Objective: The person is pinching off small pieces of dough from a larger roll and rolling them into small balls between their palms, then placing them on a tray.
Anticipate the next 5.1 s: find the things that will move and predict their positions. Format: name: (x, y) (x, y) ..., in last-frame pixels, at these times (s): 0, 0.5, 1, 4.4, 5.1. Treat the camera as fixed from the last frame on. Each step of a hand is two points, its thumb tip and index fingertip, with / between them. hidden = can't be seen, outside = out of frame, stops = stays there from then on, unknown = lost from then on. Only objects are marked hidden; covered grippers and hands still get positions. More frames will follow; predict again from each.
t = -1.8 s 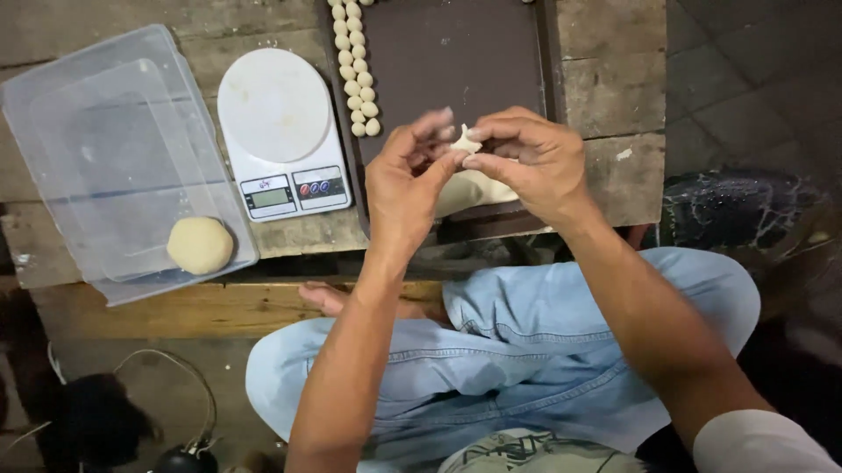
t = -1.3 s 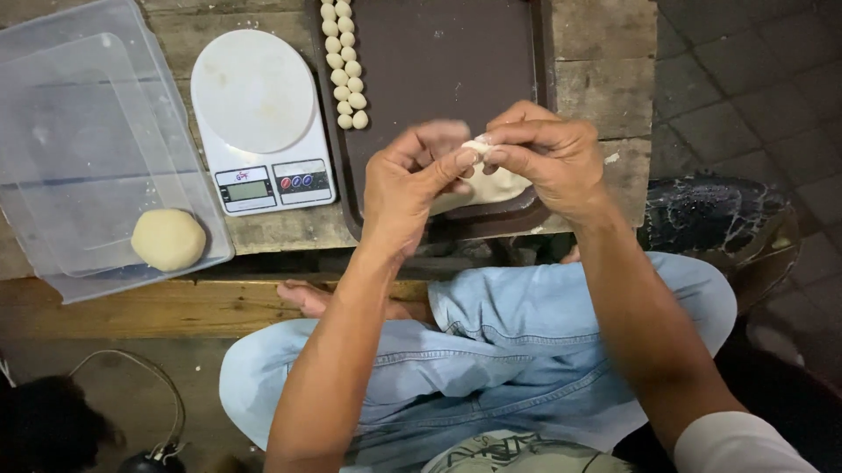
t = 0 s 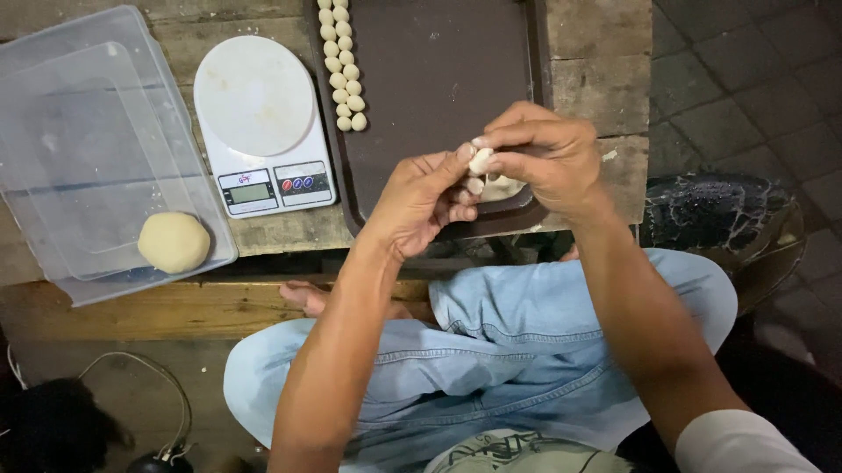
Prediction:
small dough ball: (480, 160) (458, 135) (472, 144) hidden hidden
left hand: (468, 147)/(478, 165) (453, 139)/(446, 123) (461, 138)/(473, 148) (454, 170)/(476, 159) (507, 195)/(510, 172)
right hand: (485, 162)/(489, 139) (463, 148)/(464, 126) (479, 152)/(487, 129) (506, 192)/(501, 151) (618, 117)/(677, 26)

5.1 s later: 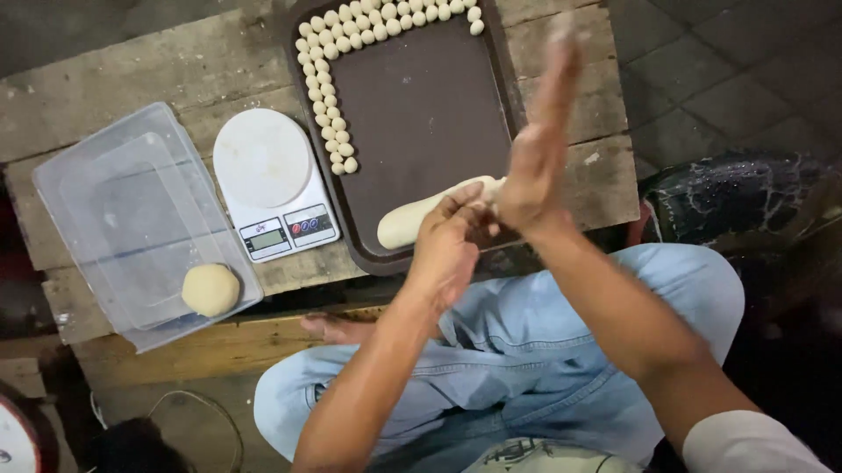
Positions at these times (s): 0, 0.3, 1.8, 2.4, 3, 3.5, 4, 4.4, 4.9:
small dough piece: hidden hidden hidden hidden hidden (486, 218) (522, 176) (475, 205) (451, 211)
left hand: (475, 210)/(478, 189) (477, 86)/(472, 61) (463, 272)/(460, 244) (471, 261)/(464, 228) (482, 211)/(479, 180) (483, 211)/(487, 186) (570, 344)/(562, 312) outside (453, 236)/(427, 206)
right hand: (531, 130)/(557, 47) (662, 60)/outside (543, 165)/(555, 153) (505, 209)/(492, 179) (493, 215)/(487, 204) (489, 220)/(490, 217) (523, 182)/(523, 167) (484, 203)/(478, 190) (457, 211)/(452, 188)

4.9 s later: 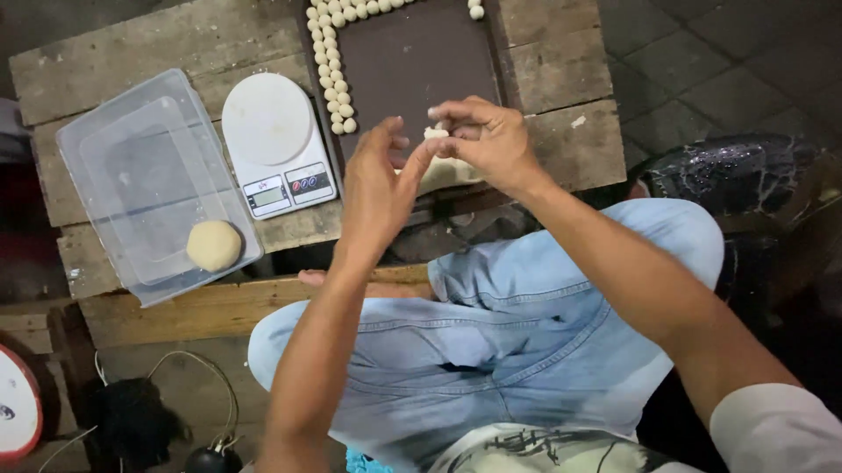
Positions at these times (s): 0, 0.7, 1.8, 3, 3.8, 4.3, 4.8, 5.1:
small dough piece: (435, 134) (270, 122) (413, 142) (420, 140) (418, 131) (421, 128) (418, 123) (421, 134)
left hand: (436, 144)/(413, 125) (266, 127)/(261, 124) (407, 143)/(407, 137) (400, 135)/(415, 138) (402, 133)/(407, 119) (398, 125)/(419, 134) (413, 136)/(406, 113) (402, 130)/(416, 134)
right hand: (443, 142)/(438, 118) (435, 119)/(430, 85) (426, 142)/(425, 130) (429, 146)/(421, 114) (435, 134)/(429, 130) (430, 136)/(431, 122) (431, 131)/(430, 119) (432, 139)/(427, 114)

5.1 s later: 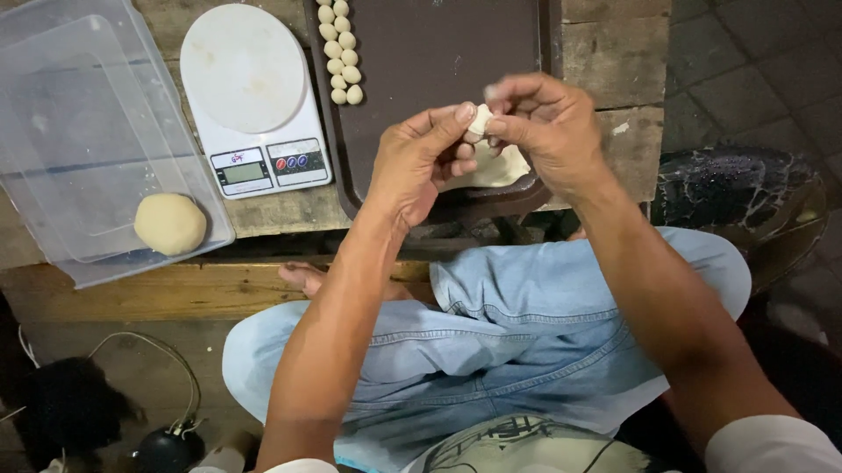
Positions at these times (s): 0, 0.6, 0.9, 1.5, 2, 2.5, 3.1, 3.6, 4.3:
left hand: (462, 113)/(471, 117) (468, 119)/(467, 94) (462, 116)/(475, 111) (463, 113)/(462, 92) (462, 93)/(478, 100) (501, 174)/(506, 125) (486, 156)/(519, 143) (418, 113)/(483, 45) (478, 261)/(440, 141)
right hand: (492, 127)/(491, 93) (490, 125)/(495, 96) (495, 127)/(495, 100) (480, 126)/(483, 102) (478, 127)/(485, 114) (528, 164)/(494, 50) (485, 154)/(509, 63) (416, 181)/(436, 118) (413, 290)/(371, 199)

